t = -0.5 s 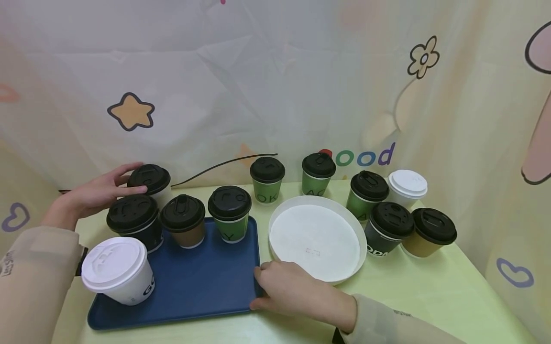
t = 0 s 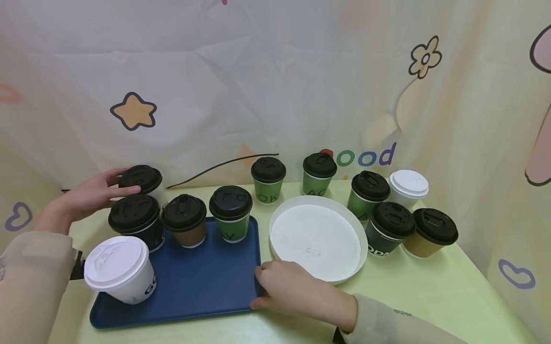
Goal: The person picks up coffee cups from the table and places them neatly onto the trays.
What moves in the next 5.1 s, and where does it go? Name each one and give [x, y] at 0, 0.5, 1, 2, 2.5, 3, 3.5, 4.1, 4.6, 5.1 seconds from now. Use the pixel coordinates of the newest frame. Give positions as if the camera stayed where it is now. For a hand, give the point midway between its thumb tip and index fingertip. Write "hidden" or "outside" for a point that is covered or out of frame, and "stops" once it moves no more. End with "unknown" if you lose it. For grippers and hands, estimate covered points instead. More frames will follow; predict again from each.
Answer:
white coffee cup with black lid: [144, 184] [122, 187] [100, 197] [82, 200] [70, 202] [72, 196] [130, 214] [192, 257] [190, 262] [189, 261]
left hand: [147, 178] [129, 185] [107, 190] unknown

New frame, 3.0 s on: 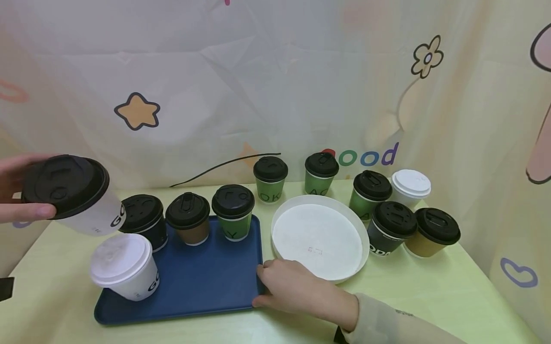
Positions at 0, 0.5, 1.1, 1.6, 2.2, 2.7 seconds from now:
white coffee cup with black lid: [77, 195] [134, 212] [195, 255] [192, 260] stops
left hand: [79, 184] [137, 198] [201, 232] [202, 240] [195, 231] [117, 198]

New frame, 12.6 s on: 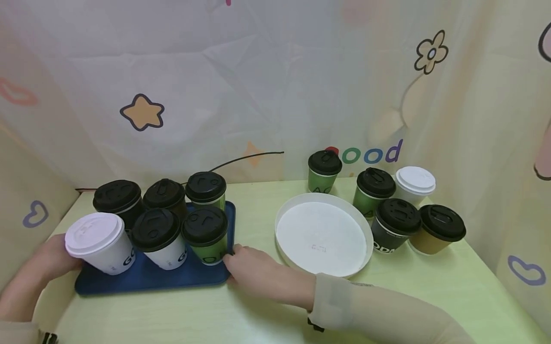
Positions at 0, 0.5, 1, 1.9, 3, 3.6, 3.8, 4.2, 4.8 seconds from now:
white round tray: [324, 236] [324, 236] [324, 236] [321, 234] [304, 241] stops
right hand: [236, 267] [264, 254] [291, 261] [299, 260] [292, 277] [285, 277] [294, 267] [320, 253] [357, 247]

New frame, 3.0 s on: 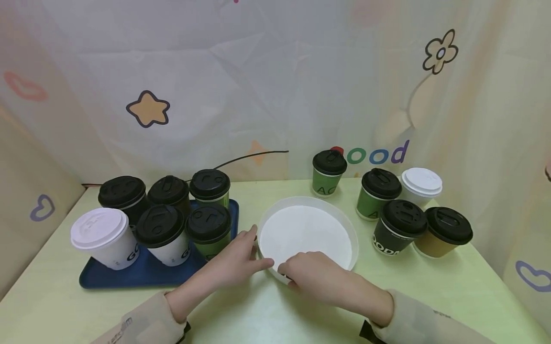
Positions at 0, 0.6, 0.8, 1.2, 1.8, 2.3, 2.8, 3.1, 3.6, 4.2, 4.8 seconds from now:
dark grey coffee cup with black lid: [399, 227] [399, 227] [399, 227] [399, 227] [399, 227] [399, 227] [397, 225] [389, 226] [387, 225] [388, 226] [390, 212]
right hand: [295, 277] [287, 276] [297, 267] [323, 253] [361, 248] [386, 250] [391, 239] [390, 238] [379, 226] [372, 221] [372, 209]

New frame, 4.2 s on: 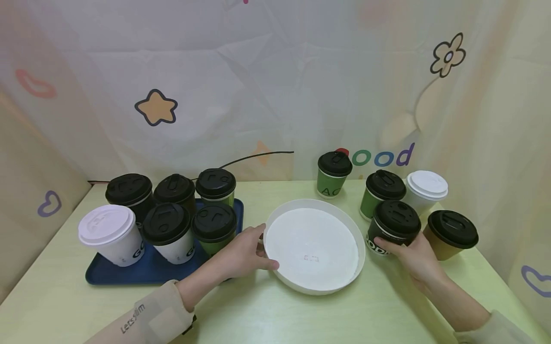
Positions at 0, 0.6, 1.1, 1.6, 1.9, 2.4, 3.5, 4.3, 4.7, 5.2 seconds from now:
dark grey coffee cup with black lid: [393, 228] [396, 214] [357, 217] [326, 219] [309, 224] [288, 222] [281, 221] stops
right hand: [376, 223] [378, 211] [346, 217] [319, 222] [303, 225] [287, 222] [313, 224] [372, 251] [401, 258] [430, 267]

